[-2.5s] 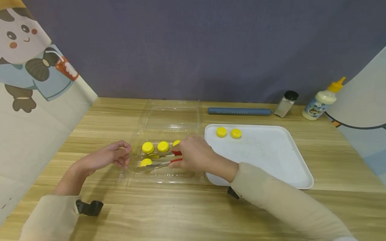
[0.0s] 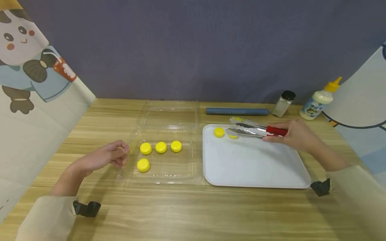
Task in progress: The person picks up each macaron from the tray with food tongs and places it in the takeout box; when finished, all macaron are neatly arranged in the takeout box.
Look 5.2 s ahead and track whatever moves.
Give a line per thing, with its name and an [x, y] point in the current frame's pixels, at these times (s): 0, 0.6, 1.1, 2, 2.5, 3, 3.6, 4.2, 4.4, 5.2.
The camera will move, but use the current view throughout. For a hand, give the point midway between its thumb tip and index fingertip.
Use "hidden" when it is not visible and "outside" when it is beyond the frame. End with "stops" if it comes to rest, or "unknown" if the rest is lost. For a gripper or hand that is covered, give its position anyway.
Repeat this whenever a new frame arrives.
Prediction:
red-handled metal tongs: [268, 132] [267, 136] [266, 137] [256, 130] [226, 136] [201, 146] [189, 152] [186, 154] [186, 154] [201, 144]
yellow macaron: [233, 135] [233, 135] [234, 133] [221, 127] [190, 137] [166, 150] [160, 159] [159, 163] stops
right hand: [269, 134] [267, 138] [266, 139] [258, 133] [226, 140] [199, 150] [188, 155] [187, 160] [186, 160] [202, 148]

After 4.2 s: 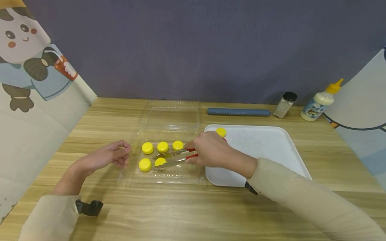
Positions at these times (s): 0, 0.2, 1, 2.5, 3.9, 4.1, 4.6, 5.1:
red-handled metal tongs: [188, 154] [188, 154] [204, 144] [252, 131] [253, 133] [253, 133] [237, 136] [217, 146]
yellow macaron: [221, 133] [221, 133] [221, 133] [221, 133] [222, 130] [220, 129] [201, 137] [182, 151]
right hand: [189, 160] [188, 160] [205, 148] [252, 133] [253, 135] [253, 135] [238, 140] [217, 151]

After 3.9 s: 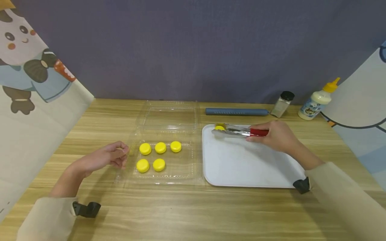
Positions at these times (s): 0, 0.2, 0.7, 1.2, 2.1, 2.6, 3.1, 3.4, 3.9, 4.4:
red-handled metal tongs: [252, 133] [251, 132] [235, 136] [215, 146] [203, 152] [202, 153] [204, 151] [202, 152] [210, 146] [244, 135]
yellow macaron: [220, 130] [218, 129] [199, 137] [181, 151] [174, 161] [177, 163] stops
right hand: [251, 134] [251, 134] [236, 140] [215, 151] [204, 158] [203, 160] [207, 159] [205, 159] [211, 150] [246, 135]

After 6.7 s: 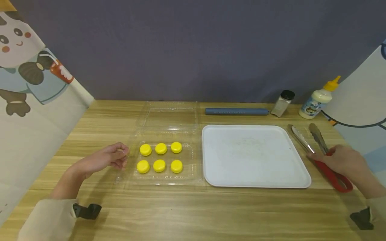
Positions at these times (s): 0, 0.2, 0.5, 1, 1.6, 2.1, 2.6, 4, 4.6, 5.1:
left hand: [128, 155] [128, 155] [128, 155] [128, 155] [128, 155] [127, 155] [126, 156] [129, 154] [128, 153] [120, 140]

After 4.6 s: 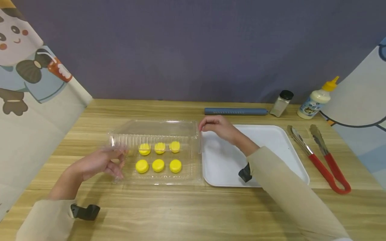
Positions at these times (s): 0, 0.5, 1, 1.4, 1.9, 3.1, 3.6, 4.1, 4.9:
clear plastic takeout box: [160, 153] [159, 154] [159, 155] [161, 151] [163, 147] [162, 147] [162, 145] [162, 142] [163, 141]
left hand: [126, 153] [118, 140] [126, 151] [128, 148] [131, 142] [121, 174] [123, 171] unknown
right hand: [201, 129] [198, 133] [198, 137] [204, 147] [203, 171] [202, 173] [200, 171] [198, 170] [201, 168]

